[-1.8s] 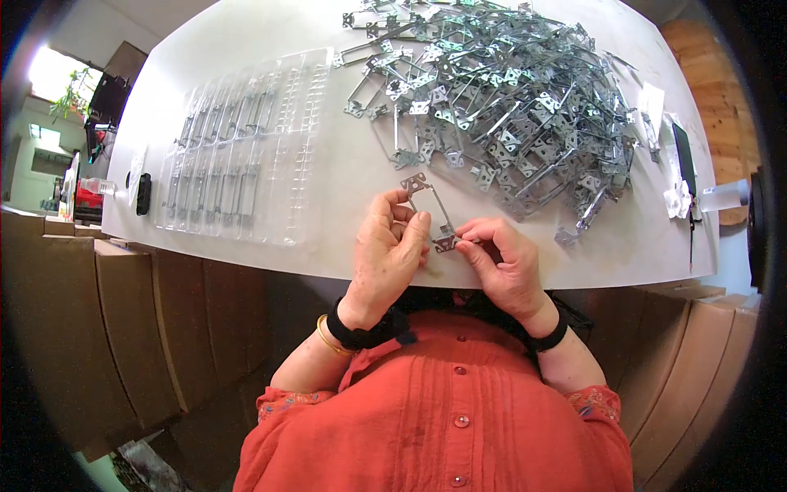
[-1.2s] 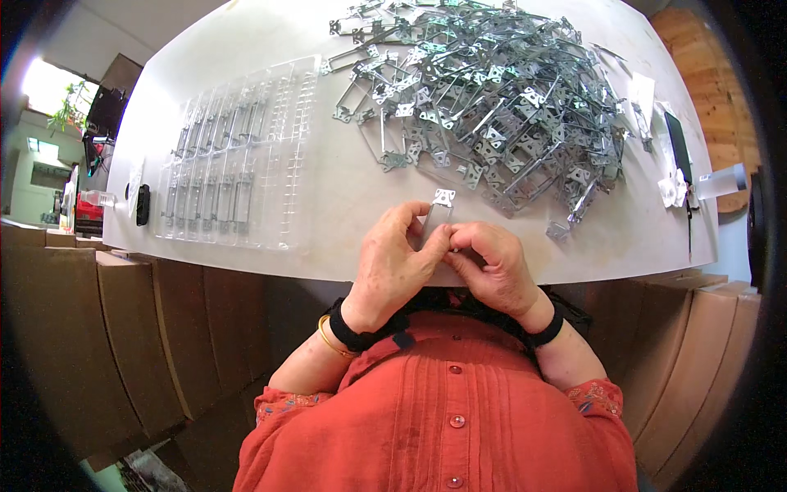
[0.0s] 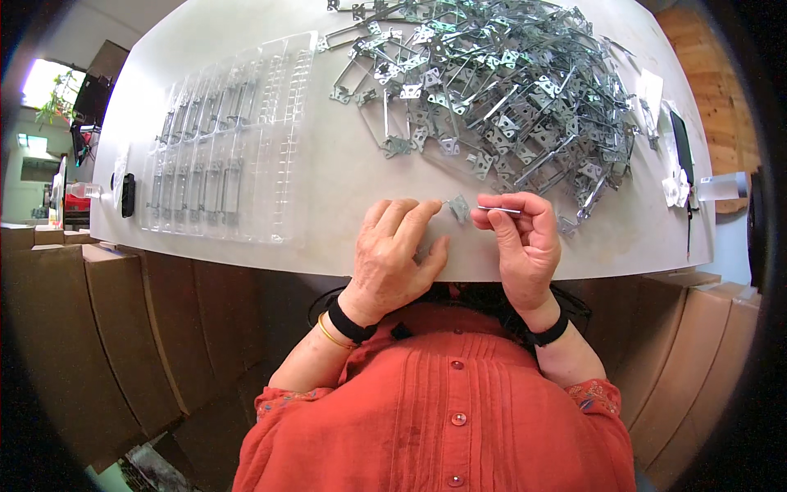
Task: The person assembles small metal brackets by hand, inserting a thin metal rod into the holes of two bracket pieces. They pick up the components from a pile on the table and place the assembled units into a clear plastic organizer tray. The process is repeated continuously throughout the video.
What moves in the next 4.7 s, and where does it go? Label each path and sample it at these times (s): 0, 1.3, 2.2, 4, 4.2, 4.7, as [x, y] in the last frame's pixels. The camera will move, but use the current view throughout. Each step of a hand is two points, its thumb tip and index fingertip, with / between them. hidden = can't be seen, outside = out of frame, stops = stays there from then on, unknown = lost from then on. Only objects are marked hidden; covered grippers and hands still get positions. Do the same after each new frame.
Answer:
thin metal rod: [497, 209] [485, 211] [483, 211] [483, 214] stops
right hand: [496, 215]/[501, 198] [481, 217]/[483, 205] [477, 215]/[484, 208] stops

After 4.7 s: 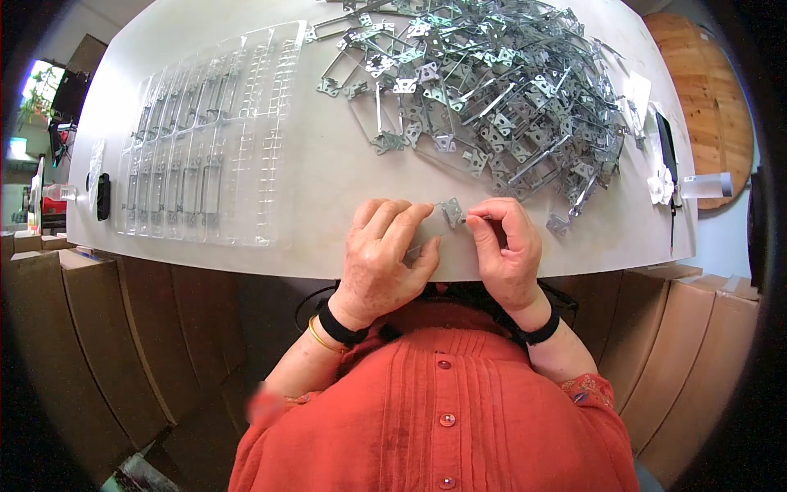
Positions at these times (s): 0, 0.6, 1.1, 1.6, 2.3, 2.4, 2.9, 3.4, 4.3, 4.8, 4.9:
rectangular metal bracket: [433, 231] [433, 231] [432, 230] [432, 230] [430, 227] [421, 225] [398, 214] [391, 208] [411, 214] [421, 218] [421, 218]
thin metal rod: [477, 218] [475, 216] [472, 216] [473, 214] [493, 206] [512, 210] [591, 289] [539, 325] hidden hidden hidden
left hand: [427, 240]/[428, 208] [425, 239]/[429, 206] [425, 239]/[428, 207] [425, 239]/[428, 206] [419, 234]/[424, 202] [412, 232]/[418, 201] [391, 223]/[398, 194] [383, 219]/[394, 191] [404, 218]/[414, 194] [500, 347]/[505, 339] [501, 357]/[506, 350]
right hand: [471, 218]/[477, 212] [465, 219]/[473, 211] [464, 218]/[473, 213] [468, 217]/[473, 208] [495, 203]/[492, 199] [514, 210]/[511, 206] [588, 291]/[588, 288] [535, 327]/[532, 329] [506, 367]/[495, 363] [507, 360]/[496, 360] [508, 358]/[497, 358]

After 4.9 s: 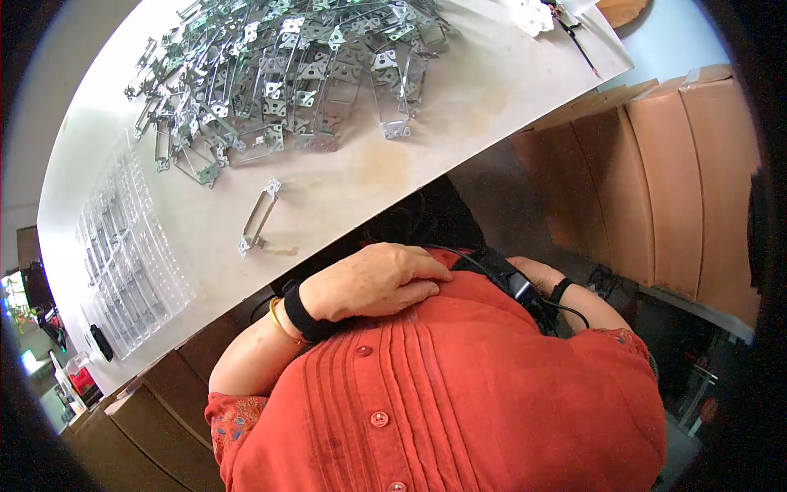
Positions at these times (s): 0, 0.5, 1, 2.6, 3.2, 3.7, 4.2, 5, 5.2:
thin metal rod: hidden hidden hidden hidden hidden hidden hidden [483, 146] [451, 194]
left hand: [435, 291]/[444, 278] [437, 274]/[433, 273] [452, 289]/[440, 278] [489, 306]/[473, 289] [480, 297]/[470, 280] [474, 293]/[472, 286] [417, 250]/[426, 243] [234, 272]/[241, 256] [240, 282]/[246, 269]
right hand: [496, 270]/[485, 275] [495, 268]/[482, 266] [500, 263]/[492, 271] [506, 271]/[495, 277] [506, 261]/[497, 266] [506, 257]/[497, 262] [505, 238]/[503, 243] [481, 154]/[470, 157] [450, 209]/[441, 212]

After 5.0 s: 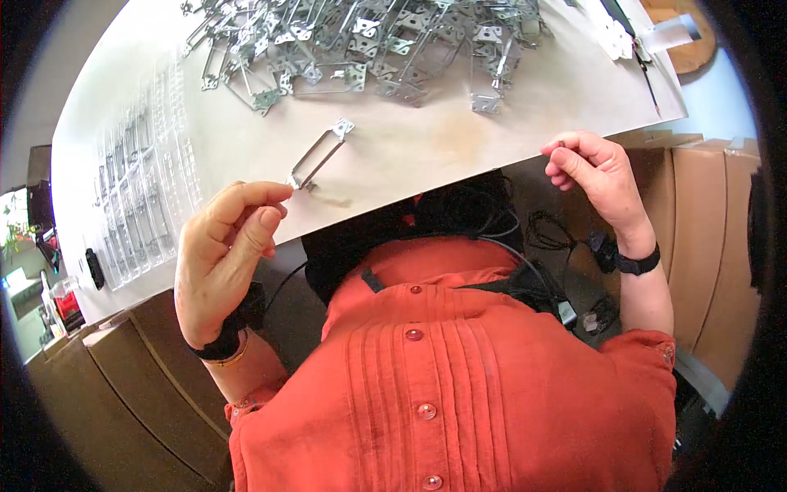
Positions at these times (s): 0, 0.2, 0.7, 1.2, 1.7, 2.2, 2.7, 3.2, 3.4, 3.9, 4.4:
rectangular metal bracket: [320, 155] [320, 155] [320, 155] [320, 155] [321, 147] [330, 149] [339, 160] [332, 160] [334, 157] [341, 158] [345, 157]
thin metal rod: [559, 146] [526, 183] [456, 184] [420, 154] [408, 131] [409, 128] [398, 161] [382, 173] [380, 182] [392, 157] [407, 124]
left hand: [275, 212]/[286, 196] [277, 226]/[286, 213] [239, 199]/[248, 191] [290, 189]/[273, 169] [320, 176]/[317, 159] [321, 177]/[322, 158] [322, 177]/[317, 148] [320, 161]/[288, 135] [336, 159]/[313, 134] [360, 169]/[330, 132] [359, 175]/[336, 128]
right hand: [556, 153]/[544, 153] [522, 199]/[511, 199] [453, 200]/[442, 194] [420, 170]/[405, 164] [407, 147]/[392, 144] [407, 145]/[391, 142] [401, 171]/[387, 164] [386, 179]/[375, 175] [385, 184]/[374, 180] [397, 166]/[383, 160] [412, 128]/[397, 113]

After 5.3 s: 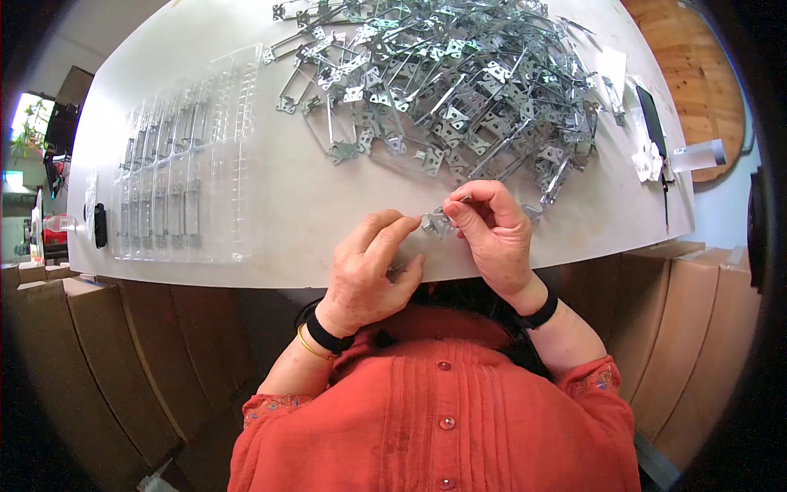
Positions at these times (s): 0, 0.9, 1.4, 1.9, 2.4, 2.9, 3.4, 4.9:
rectangular metal bracket: [416, 241] [405, 244] [394, 238] [396, 235] [399, 233] [405, 239] [411, 238] [424, 222]
thin metal rod: [453, 204] [439, 205] hidden hidden hidden [436, 207] [460, 215] [471, 205]
left hand: [413, 255]/[417, 219] [403, 254]/[408, 217] [389, 247]/[393, 211] [392, 243]/[397, 210] [400, 242]/[404, 212] [409, 248]/[409, 216] [414, 246]/[411, 213] [427, 235]/[421, 202]
right hand: [448, 210]/[453, 197] [436, 208]/[444, 200] [422, 208]/[433, 202] unknown

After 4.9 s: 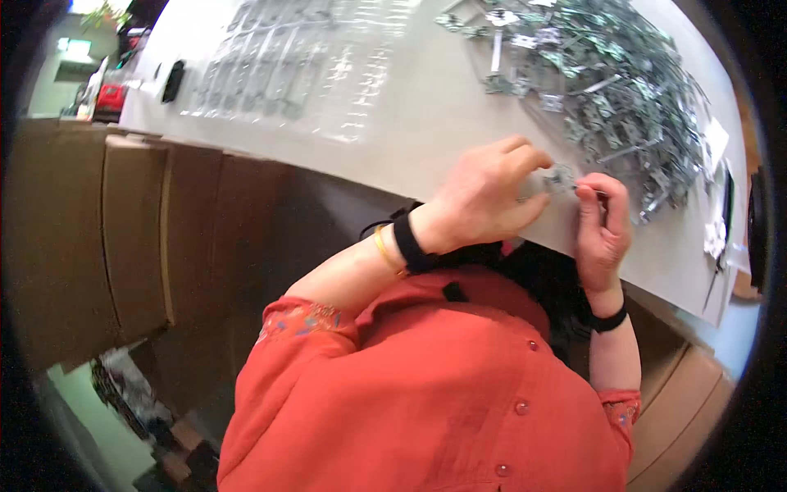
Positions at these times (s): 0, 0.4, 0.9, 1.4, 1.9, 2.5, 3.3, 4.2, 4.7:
rectangular metal bracket: [541, 184] [542, 172] [533, 172] [525, 158] [528, 151] [525, 152] [538, 172] [493, 168] [499, 169]
thin metal rod: [583, 189] [576, 179] [570, 178] [559, 150] [554, 147] [557, 152] [568, 186] [571, 202] [574, 206]
left hand: [538, 198]/[545, 165] [542, 186]/[543, 158] [533, 188]/[539, 158] [529, 174]/[529, 144] [537, 161]/[526, 138] [532, 168]/[526, 139] [528, 186]/[542, 149] [470, 184]/[469, 158] [477, 182]/[478, 176]
right hand: [581, 188]/[585, 183] [580, 184]/[582, 176] [569, 180]/[572, 170] [559, 152]/[561, 150] [552, 142]/[551, 140] [559, 149]/[561, 147] [570, 191]/[569, 185] [575, 204]/[575, 198] [580, 204]/[581, 200]

